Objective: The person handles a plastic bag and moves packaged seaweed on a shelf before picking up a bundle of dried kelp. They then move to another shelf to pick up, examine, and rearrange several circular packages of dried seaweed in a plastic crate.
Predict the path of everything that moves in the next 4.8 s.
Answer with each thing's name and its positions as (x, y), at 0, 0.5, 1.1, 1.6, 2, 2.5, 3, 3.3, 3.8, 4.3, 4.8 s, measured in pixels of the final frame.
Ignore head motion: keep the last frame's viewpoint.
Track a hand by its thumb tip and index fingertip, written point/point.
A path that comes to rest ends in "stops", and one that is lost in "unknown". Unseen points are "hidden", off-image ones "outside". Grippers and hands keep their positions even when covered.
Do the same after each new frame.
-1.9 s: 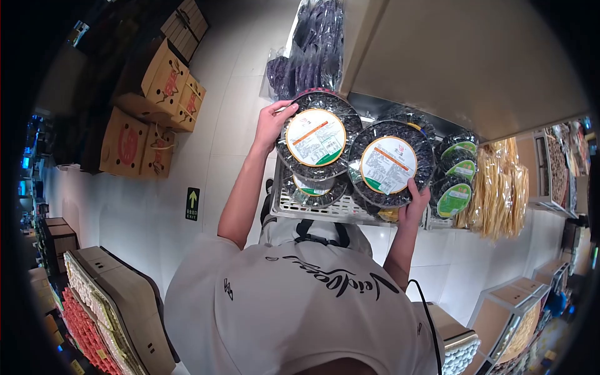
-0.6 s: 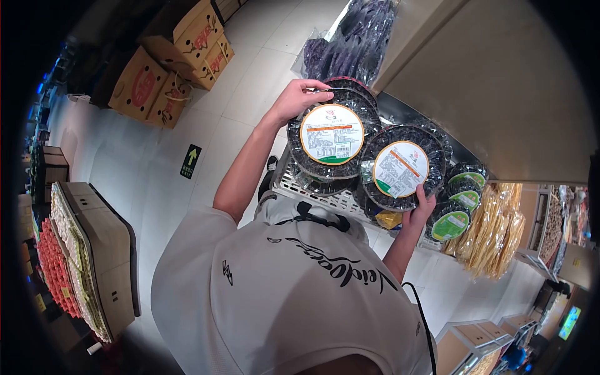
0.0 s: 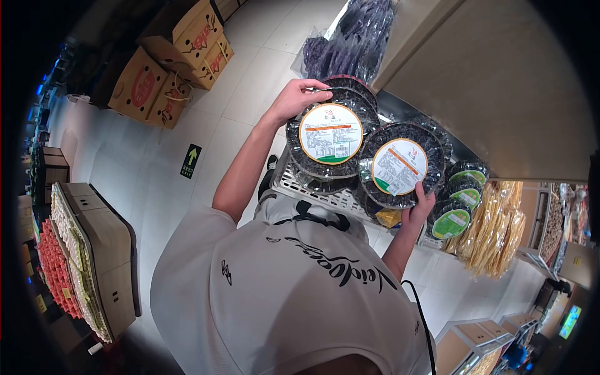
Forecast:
round seaweed pack with white label: (331, 133) (331, 134) (331, 134) (331, 134) (321, 157) (317, 166) (319, 182) (314, 186) (316, 178) (315, 178) (319, 174)
round seaweed pack with white label: (400, 166) (400, 165) (400, 166) (401, 166) (402, 166) (412, 176) (341, 148) (322, 157) (332, 149) (328, 149) (334, 145)
round seaweed pack with white label: (322, 174) (322, 174) (322, 174) (322, 174) (323, 174) (324, 173) (325, 172) (320, 176) (325, 163) (321, 163) (328, 157)
small seaweed pack with blue and yellow label: hidden hidden hidden hidden (339, 135) (339, 135) (339, 135) (339, 135) (338, 132) (343, 135) (411, 149)
left hand: (330, 96)/(331, 92) (330, 96)/(331, 93) (330, 97)/(330, 94) (330, 98)/(330, 93) (323, 132)/(324, 123) (319, 151)/(316, 134) (305, 181)/(314, 157) (300, 190)/(312, 163) (301, 159)/(313, 150) (299, 146)/(305, 132) (304, 137)/(307, 134)

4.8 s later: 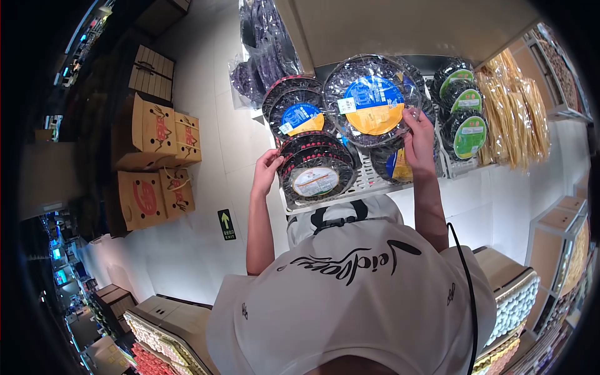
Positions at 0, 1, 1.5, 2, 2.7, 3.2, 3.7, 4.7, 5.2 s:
round seaweed pack with white label: (317, 178) (275, 126) (280, 128) (278, 130) (256, 134) (243, 139) (245, 141) (307, 138) (311, 143)
round seaweed pack with white label: (315, 157) (315, 171) (315, 171) (315, 171) (315, 171) (315, 171) (315, 171) (319, 158) (317, 158)
small seaweed pack with blue and yellow label: (371, 102) (375, 109) (375, 115) (375, 116) (342, 142) (319, 170) (320, 172) (321, 178) (320, 182)
left hand: (283, 157)/(283, 153) (239, 148)/(242, 144) (244, 147)/(248, 147) (242, 152)/(246, 149) (225, 158)/(226, 152) (215, 163)/(215, 157) (217, 164)/(216, 157) (286, 150)/(287, 138) (284, 155)/(288, 145)
right hand: (406, 112)/(406, 111) (411, 114)/(411, 111) (412, 115)/(410, 112) (411, 113)/(410, 110) (375, 134)/(378, 130) (332, 155)/(336, 135) (327, 160)/(329, 141) (338, 184)/(346, 133) (332, 165)/(333, 123)

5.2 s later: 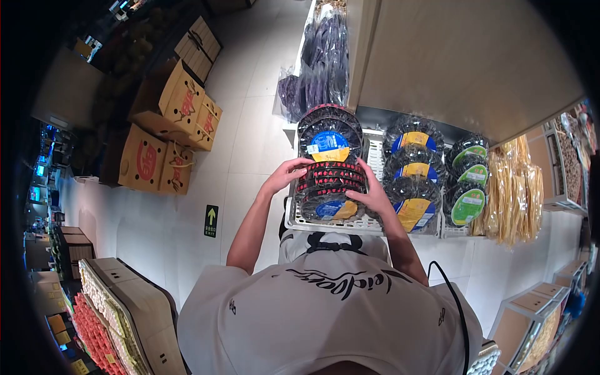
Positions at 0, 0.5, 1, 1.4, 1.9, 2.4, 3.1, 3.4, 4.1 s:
round seaweed pack with white label: (333, 170) (333, 166) (333, 166) (333, 166) (332, 150) (331, 156) (332, 153) (333, 154) (340, 149)
round seaweed pack with white label: (332, 177) (333, 179) (333, 178) (332, 170) (332, 162) (332, 166) (333, 164) (333, 164) (340, 161)
small seaweed pack with blue and yellow label: (329, 145) (329, 145) (330, 146) (332, 145) (330, 138) (329, 144) (331, 142) (333, 142) (339, 138)
left hand: (307, 171)/(313, 163) (308, 137)/(299, 125) (309, 129)/(306, 124) (303, 152)/(299, 148) (300, 154)/(299, 143) (299, 163)/(303, 151) (298, 161)/(301, 151) (300, 159)/(299, 149) (329, 167)/(327, 157)
right hand: (347, 194)/(360, 158) (349, 201)/(359, 174) (350, 202)/(360, 174) (350, 195)/(359, 169) (348, 165)/(365, 146) (350, 131)/(359, 123) (355, 139)/(353, 135) (363, 135)/(369, 132) (426, 212)/(447, 196)

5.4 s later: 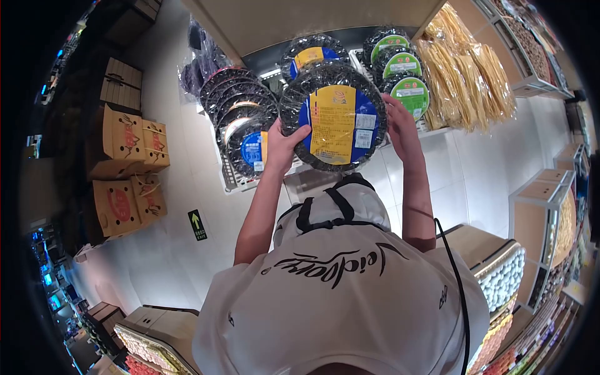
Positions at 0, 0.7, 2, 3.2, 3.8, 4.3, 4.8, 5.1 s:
large seaweed pack with yellow and blue label: (333, 119) (381, 84) (401, 80) (398, 72) (389, 65) stops
left hand: (310, 128)/(303, 113) (368, 101)/(356, 90) (397, 100)/(386, 55) (391, 51)/(369, 50) (367, 55)/(358, 51) stops
right hand: (388, 108)/(381, 95) (404, 86)/(403, 75) (413, 98)/(411, 63) (424, 72)/(418, 37) (416, 65)/(410, 59) stops

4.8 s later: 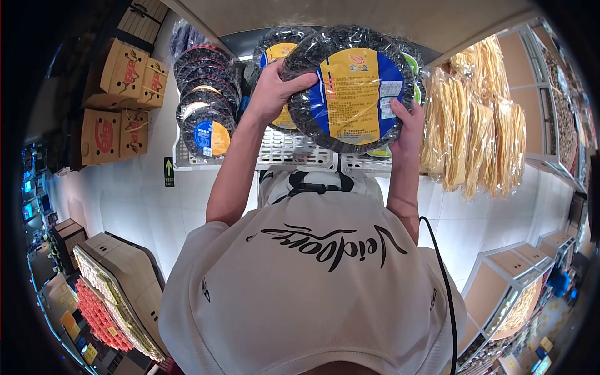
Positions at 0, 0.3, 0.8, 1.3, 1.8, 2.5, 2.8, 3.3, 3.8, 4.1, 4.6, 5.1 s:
large seaweed pack with yellow and blue label: (352, 91) (352, 92) (351, 92) (287, 114) (283, 131) (282, 132) (282, 132) (283, 137) (290, 128) (285, 99) (280, 97) (269, 87)
round seaweed pack with green label: (383, 147) (383, 147) (383, 147) (388, 130) (382, 138) (378, 140) (378, 140) (378, 138) (383, 137) (385, 137) (381, 138) (377, 139)
left hand: (315, 77)/(316, 66) (315, 77)/(317, 66) (315, 78)/(316, 66) (263, 120)/(258, 94) (262, 129)/(255, 101) (261, 129)/(254, 103) (261, 129)/(254, 103) (266, 151)/(260, 124) (257, 173)/(271, 170) (271, 160)/(274, 171) (264, 150)/(247, 154) (206, 109)/(229, 94)
right hand: (391, 100)/(393, 87) (391, 100)/(392, 88) (390, 101)/(391, 88) (395, 118)/(423, 100) (395, 139)/(408, 128) (394, 136)/(405, 126) stops

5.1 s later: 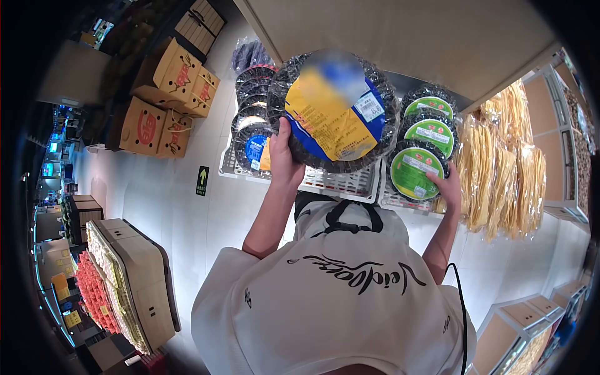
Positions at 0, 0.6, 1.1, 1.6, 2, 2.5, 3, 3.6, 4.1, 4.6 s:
large seaweed pack with yellow and blue label: (333, 113) (343, 105) (328, 137) (323, 158) stops
round seaweed pack with green label: (416, 172) (417, 171) (420, 171) (439, 162) (443, 164) (445, 160) (438, 152) (431, 138) (429, 137) (426, 140)
left hand: (278, 119)/(298, 112) (315, 141)/(291, 110) (288, 142)/(281, 113) (305, 149)/(301, 129) (301, 138)/(299, 117) (300, 125)/(303, 110) (314, 115)/(316, 102) (319, 115)/(317, 99) stops
right hand: (429, 174)/(439, 164) (428, 173)/(438, 162) (431, 174)/(440, 163) (455, 172)/(459, 164) (459, 175)/(464, 166) (459, 169)/(465, 160) (453, 161)/(462, 152) (446, 151)/(462, 142) (443, 148)/(459, 141) (440, 151)/(455, 145)

